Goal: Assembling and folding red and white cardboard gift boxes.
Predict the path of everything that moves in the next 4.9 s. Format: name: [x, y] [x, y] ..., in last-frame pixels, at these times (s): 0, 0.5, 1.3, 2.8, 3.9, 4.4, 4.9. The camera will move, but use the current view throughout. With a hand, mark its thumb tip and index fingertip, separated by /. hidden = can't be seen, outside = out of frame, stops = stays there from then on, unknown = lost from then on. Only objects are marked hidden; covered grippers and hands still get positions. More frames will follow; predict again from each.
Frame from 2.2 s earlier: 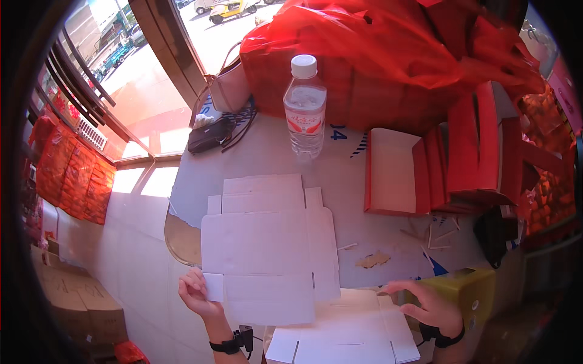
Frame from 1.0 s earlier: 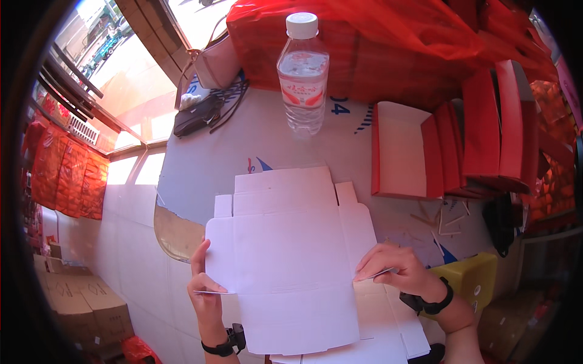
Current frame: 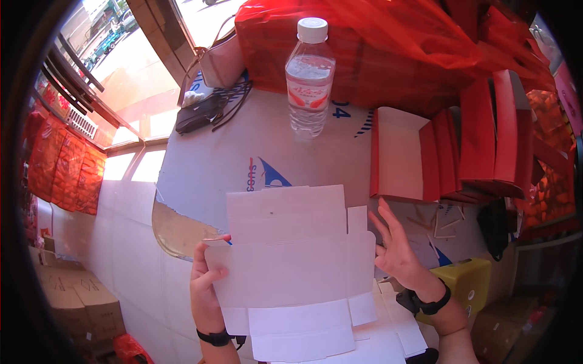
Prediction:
red and white cardboard box blank: [293, 271] [298, 277] [310, 281] [308, 277] [307, 270] [318, 263] [321, 252]
left hand: [223, 272]/[211, 237] [229, 279]/[217, 260] [252, 262]/[261, 252] [234, 313]/[224, 292] [245, 307]/[247, 299] [283, 313]/[279, 300] [265, 268]/[253, 230]
right hand: [374, 260]/[378, 209] [374, 249]/[372, 234] [365, 253]/[351, 243] [396, 292]/[386, 276] [386, 293]/[365, 293] [370, 300]/[370, 291] [375, 259]/[383, 217]

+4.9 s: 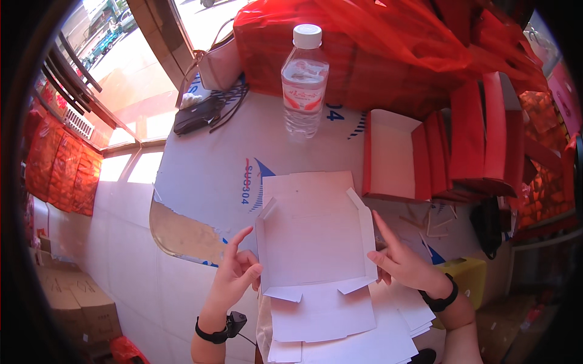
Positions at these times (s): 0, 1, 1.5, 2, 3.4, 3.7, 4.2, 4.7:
red and white cardboard box blank: [315, 250] [314, 276] [312, 290] [312, 288] [316, 282] [314, 282] stops
left hand: [260, 266]/[248, 229] [256, 249]/[265, 246] [268, 256]/[275, 245] [277, 260]/[267, 227] [273, 262]/[273, 249] [273, 256]/[277, 247] [272, 253]/[273, 250] [275, 270]/[280, 252]
right hand: [368, 256]/[376, 216] [379, 251]/[367, 231] [368, 272]/[351, 260] [362, 270]/[362, 223] [357, 254]/[350, 233] [358, 245]/[348, 235] [366, 234]/[343, 238] [359, 255]/[342, 235]

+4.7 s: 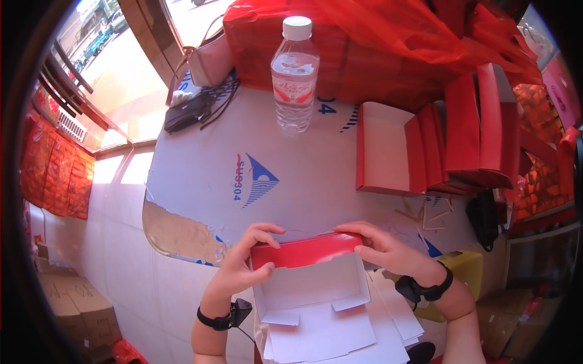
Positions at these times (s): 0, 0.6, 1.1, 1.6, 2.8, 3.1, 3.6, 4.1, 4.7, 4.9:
red and white cardboard box blank: [310, 282] [308, 283] [309, 284] [310, 282] [310, 284] [313, 286] [313, 286] [302, 268] [261, 253] [284, 255]
left hand: [270, 267]/[275, 248] [288, 269]/[288, 244] [290, 269]/[288, 243] [288, 262]/[290, 241] [290, 254]/[301, 240] [300, 259]/[304, 240] [305, 266]/[307, 249] [275, 237]/[279, 229] [217, 287]/[211, 256] [259, 296]/[246, 268]
right hand: [355, 250]/[337, 229] [352, 263]/[339, 223] [352, 256]/[337, 228] [347, 250]/[336, 234] [329, 248]/[317, 237] [314, 259]/[320, 245] [317, 267]/[324, 250] [337, 226]/[330, 207] [382, 239]/[370, 222] [375, 237]/[373, 207]

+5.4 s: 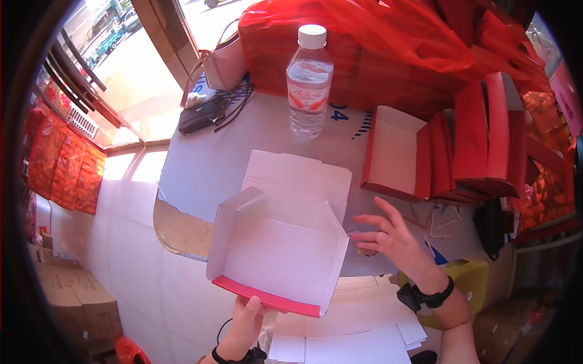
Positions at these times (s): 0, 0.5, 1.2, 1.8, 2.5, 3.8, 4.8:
red and white cardboard box blank: [281, 250] [309, 255] [311, 258] [311, 262] [311, 266] [316, 276] [320, 280]
left hand: [253, 294]/[266, 279] [305, 331]/[319, 321] [245, 235]/[261, 232] [250, 237]/[262, 237] [245, 233]/[256, 231] [268, 260]/[276, 244] [295, 248]/[296, 246]
right hand: [378, 231]/[373, 199] [366, 238]/[364, 216] [358, 222]/[348, 215] [357, 226]/[348, 224] [353, 232]/[353, 211] [346, 239]/[347, 225] [329, 246]/[326, 244]

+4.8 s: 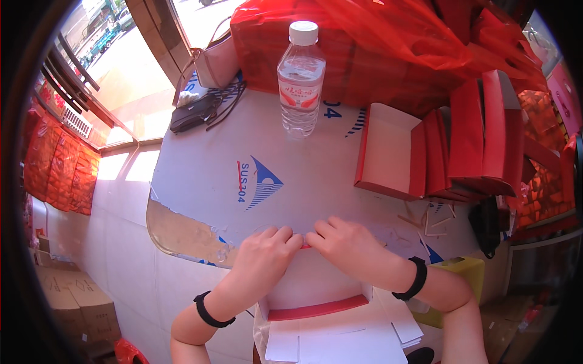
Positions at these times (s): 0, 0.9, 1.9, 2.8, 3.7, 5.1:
red and white cardboard box blank: [315, 280] [309, 276] [358, 175] [403, 143] stops
red and white cardboard box blank: [339, 331] [339, 331] [339, 331] [339, 331] [343, 326] [260, 250]
left hand: [289, 248]/[290, 246] [242, 286]/[243, 272] [311, 265]/[302, 227] [376, 201]/[368, 152] [266, 325]/[279, 308] [184, 277]/[180, 241]
right hand: [324, 245]/[320, 243] [361, 247]/[355, 232] [414, 222]/[404, 204] [430, 228]/[420, 208] [414, 315]/[401, 302] [331, 261]/[330, 241]

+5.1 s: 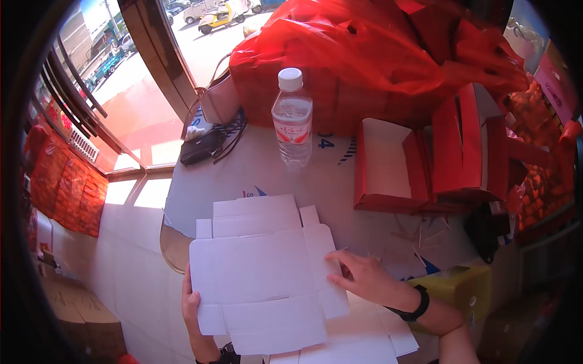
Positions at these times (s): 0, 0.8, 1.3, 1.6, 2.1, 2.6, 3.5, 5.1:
red and white cardboard box blank: [264, 268] [286, 271] [287, 271] [290, 279] [294, 277] [296, 286] [300, 300] [301, 301]
left hand: [195, 292]/[191, 262] [246, 286]/[229, 247] [245, 292]/[235, 233] [247, 293]/[245, 252] [246, 259]/[251, 247] [252, 257]/[248, 243] [253, 270]/[265, 258] [270, 264]/[267, 259]
right hand: [330, 277]/[328, 260] [325, 263]/[331, 228] [338, 265]/[327, 224] [333, 257]/[320, 236] [343, 240]/[326, 237] [346, 236]/[339, 233] [338, 263]/[328, 249] [321, 260]/[321, 252]

